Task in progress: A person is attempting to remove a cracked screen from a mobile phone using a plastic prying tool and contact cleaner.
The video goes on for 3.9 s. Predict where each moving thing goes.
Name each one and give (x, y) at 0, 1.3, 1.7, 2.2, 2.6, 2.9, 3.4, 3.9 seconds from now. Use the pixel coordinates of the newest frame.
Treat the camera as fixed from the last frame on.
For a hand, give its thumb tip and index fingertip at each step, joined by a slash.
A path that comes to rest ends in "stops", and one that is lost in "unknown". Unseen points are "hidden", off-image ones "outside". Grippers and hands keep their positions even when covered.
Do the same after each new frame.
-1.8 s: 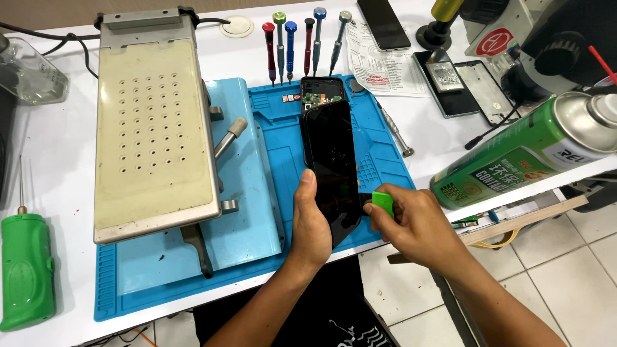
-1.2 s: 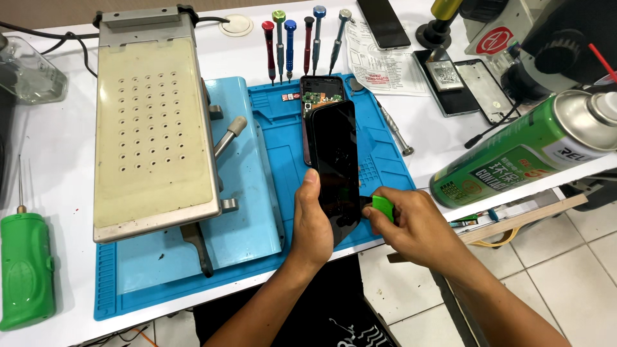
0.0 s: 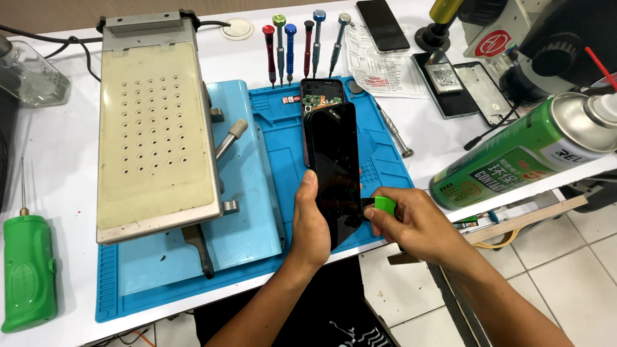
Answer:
left hand: (314, 186)/(340, 167) (321, 187)/(340, 163) (321, 185)/(337, 162) (321, 185)/(334, 162) (320, 182)/(335, 157) (321, 182)/(342, 157) (309, 175)/(357, 173) (312, 180)/(350, 165)

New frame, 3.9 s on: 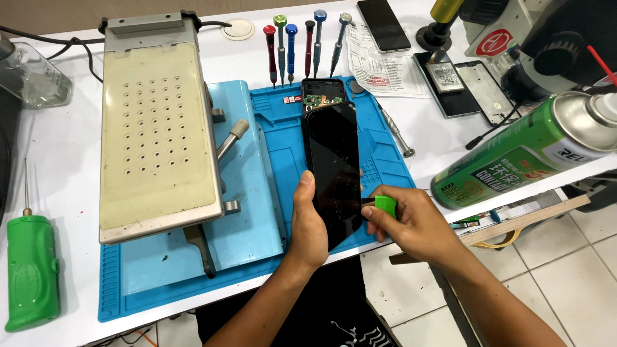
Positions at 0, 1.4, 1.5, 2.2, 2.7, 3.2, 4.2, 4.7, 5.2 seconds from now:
black phone with cracked screen: (334, 174) (346, 190) (347, 189) (348, 189) (351, 190) (353, 190) (355, 188) (354, 188) (351, 185)
green-handled metal pry tool: (384, 204) hidden hidden (395, 177) stops
thin translucent blue plastic card: hidden (389, 177) (390, 180) (390, 207) (391, 210) (392, 216) (393, 223) stops
left hand: (313, 180)/(351, 165) (320, 177)/(364, 184) (320, 177)/(364, 184) (318, 173)/(355, 173) (321, 174)/(359, 178) (320, 171)/(361, 178) (325, 171)/(365, 177) (320, 171)/(361, 177) (320, 168)/(360, 173)
right hand: (362, 209)/(364, 223) (385, 182)/(390, 198) (386, 186)/(393, 202) (384, 221)/(380, 228) (381, 223)/(387, 236) (381, 233)/(391, 244) (379, 241)/(380, 251) (378, 242)/(382, 252) (379, 238)/(377, 247)

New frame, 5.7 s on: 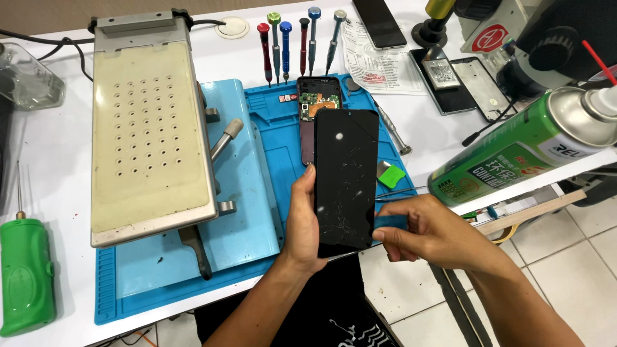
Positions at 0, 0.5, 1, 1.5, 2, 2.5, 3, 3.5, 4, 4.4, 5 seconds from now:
black phone with cracked screen: (345, 182) (342, 181) (341, 180) (346, 185) (356, 208) (340, 194) (384, 185) (381, 196) (385, 224) (357, 211) (388, 206)
thin translucent blue plastic card: (389, 222) (390, 221) (393, 226) (396, 221) (410, 160) hidden hidden hidden hidden (363, 167) (363, 167)
left hand: (312, 166)/(349, 169) (308, 168)/(350, 166) (307, 168)/(350, 168) (314, 171)/(355, 173) (322, 190)/(379, 194) (312, 196)/(365, 187) (378, 235)/(360, 160) (392, 247)/(361, 159) (401, 275)/(373, 186) (391, 261)/(352, 170) (405, 240)/(361, 162)
right hand: (374, 236)/(376, 246) (376, 233)/(379, 247) (381, 242)/(386, 253) (378, 229)/(379, 243) (407, 160)/(405, 175) (398, 143)/(389, 131) (392, 221)/(374, 155) (396, 236)/(381, 158) (401, 284)/(383, 178) (458, 297)/(377, 181) (404, 260)/(388, 186)

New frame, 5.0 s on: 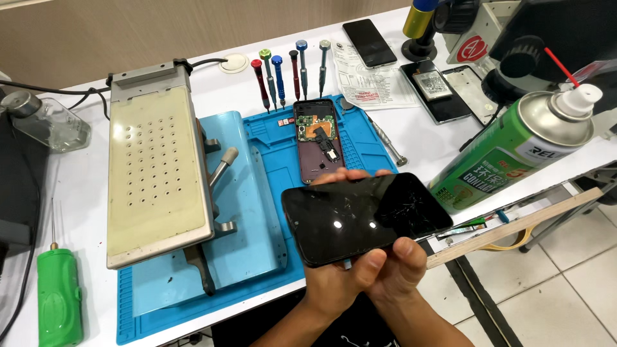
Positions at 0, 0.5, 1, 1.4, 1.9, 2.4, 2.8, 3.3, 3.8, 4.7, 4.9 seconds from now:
black phone with cracked screen: (366, 218) (427, 229) (408, 225) (407, 226) (412, 230) (416, 232) (421, 235) (423, 237) (429, 241) stops
left hand: (374, 248)/(337, 180) (414, 295)/(382, 198) (409, 294)/(389, 210) (405, 292)/(385, 211) (405, 303)/(382, 213) (405, 303)/(376, 218) (401, 310)/(368, 229) (397, 309)/(366, 230) (403, 318)/(373, 236) stops
right hand: (386, 268)/(371, 199) (410, 272)/(413, 183) (408, 268)/(392, 183) (407, 265)/(389, 176) (416, 277)/(393, 186) (419, 278)/(388, 195) (419, 288)/(394, 192) (421, 293)/(399, 189) (428, 302)/(406, 196) (433, 306)/(404, 203) (430, 306)/(401, 204)

